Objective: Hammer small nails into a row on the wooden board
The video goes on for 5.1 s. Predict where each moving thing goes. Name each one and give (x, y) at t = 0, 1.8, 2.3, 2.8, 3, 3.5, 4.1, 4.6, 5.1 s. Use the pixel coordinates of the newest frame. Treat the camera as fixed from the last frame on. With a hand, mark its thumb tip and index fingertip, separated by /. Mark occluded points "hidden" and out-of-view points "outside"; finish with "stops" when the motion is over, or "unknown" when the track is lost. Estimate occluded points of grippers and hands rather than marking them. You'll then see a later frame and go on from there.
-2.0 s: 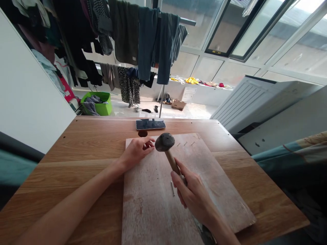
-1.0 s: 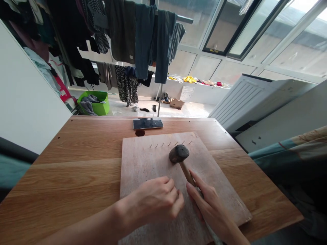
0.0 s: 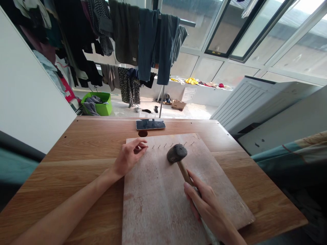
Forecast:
rubber mallet: (189, 180) (202, 188) (188, 183) stops
wooden board: (175, 187) (175, 187) (182, 185) (222, 181) (216, 180) (178, 182) (172, 182) stops
small nail: (146, 147) (152, 149) (152, 149) (152, 149) (152, 149) (152, 149) (155, 144) hidden hidden
left hand: (145, 148)/(147, 144) (137, 166)/(142, 155) (130, 231)/(150, 217) (202, 224)/(203, 196) (198, 215)/(200, 190) (136, 205)/(148, 193) (152, 146)/(151, 142) (156, 144)/(158, 141) (164, 142)/(166, 139)
right hand: (184, 182)/(180, 171) (208, 206)/(199, 188) (237, 197)/(233, 180) unknown

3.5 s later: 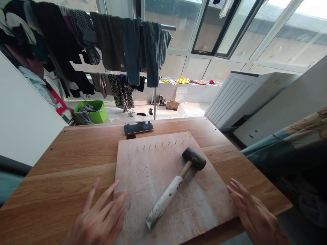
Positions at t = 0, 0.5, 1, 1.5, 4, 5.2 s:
rubber mallet: (178, 180) (178, 180) (178, 180) (178, 180) (178, 180) (198, 190)
wooden board: (167, 182) (161, 183) (161, 183) (161, 183) (132, 190) (159, 185)
small nail: (150, 146) (150, 146) (143, 146) hidden hidden hidden
left hand: (121, 210)/(132, 197) (137, 150)/(137, 145) (142, 147)/(145, 144) (150, 145)/(153, 141) (62, 217)/(66, 203) (149, 156)/(149, 158)
right hand: (234, 199)/(229, 184) (180, 142)/(177, 141) (172, 141)/(171, 146) (161, 143)/(161, 147) (193, 190)/(189, 180) (194, 199)/(191, 192)

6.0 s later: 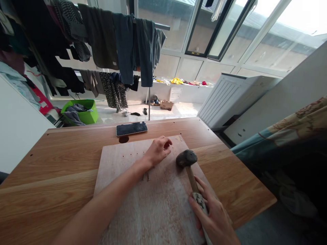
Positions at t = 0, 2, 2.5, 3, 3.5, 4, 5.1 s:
rubber mallet: (196, 192) hidden hidden (197, 185) (197, 183) hidden (184, 172)
left hand: (169, 148)/(173, 147) (160, 145)/(160, 145) (145, 155)/(149, 158) (164, 148)/(168, 147) (166, 148)/(168, 145) (166, 148)/(168, 145) (165, 148)/(168, 142)

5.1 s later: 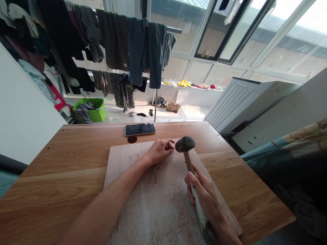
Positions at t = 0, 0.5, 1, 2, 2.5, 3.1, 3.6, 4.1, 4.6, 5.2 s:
rubber mallet: (192, 177) (201, 185) (200, 188) (199, 189) (199, 189) (200, 185) (183, 177) (181, 176) (180, 178) (196, 191)
left hand: (173, 151)/(176, 145) (154, 160)/(154, 158) (154, 159)/(154, 162) (166, 150)/(169, 149) (166, 150)/(168, 149) (166, 151)/(167, 151) (165, 151)/(168, 146) (165, 150)/(168, 146) (163, 151)/(168, 145) (157, 166)/(157, 163)
right hand: (188, 171)/(183, 168) (196, 183)/(195, 193) (196, 186)/(191, 179) (195, 188)/(190, 181) (195, 188)/(190, 181) (196, 183)/(191, 175) (177, 171)/(174, 167) (175, 171)/(173, 164) (174, 173)/(171, 166) (192, 190)/(188, 187)

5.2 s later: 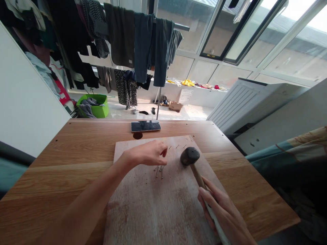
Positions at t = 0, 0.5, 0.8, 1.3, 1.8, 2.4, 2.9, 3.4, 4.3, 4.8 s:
rubber mallet: (202, 188) (203, 188) (202, 188) (202, 187) (204, 187) (184, 173) (194, 181) (196, 185) stops
left hand: (163, 162)/(163, 160) (152, 164)/(154, 167) (156, 151)/(162, 153) (160, 148)/(161, 153) (164, 148)/(163, 149) (162, 149)/(164, 151) (164, 154)/(162, 152) (169, 175)/(166, 179) (160, 148)/(160, 149) (154, 150)/(156, 151)
right hand: (199, 186)/(194, 184) (200, 187)/(195, 193) (200, 187)/(195, 191) (200, 187)/(194, 182) (199, 186)/(194, 182) (178, 169)/(174, 165) (188, 180)/(183, 175) (191, 184)/(186, 179) stops

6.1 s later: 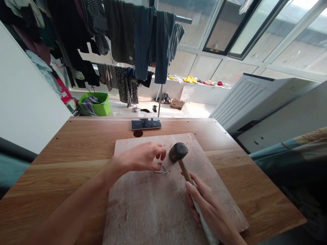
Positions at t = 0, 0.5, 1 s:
left hand: (158, 166)/(161, 163) (152, 154)/(152, 157) (149, 147)/(151, 151)

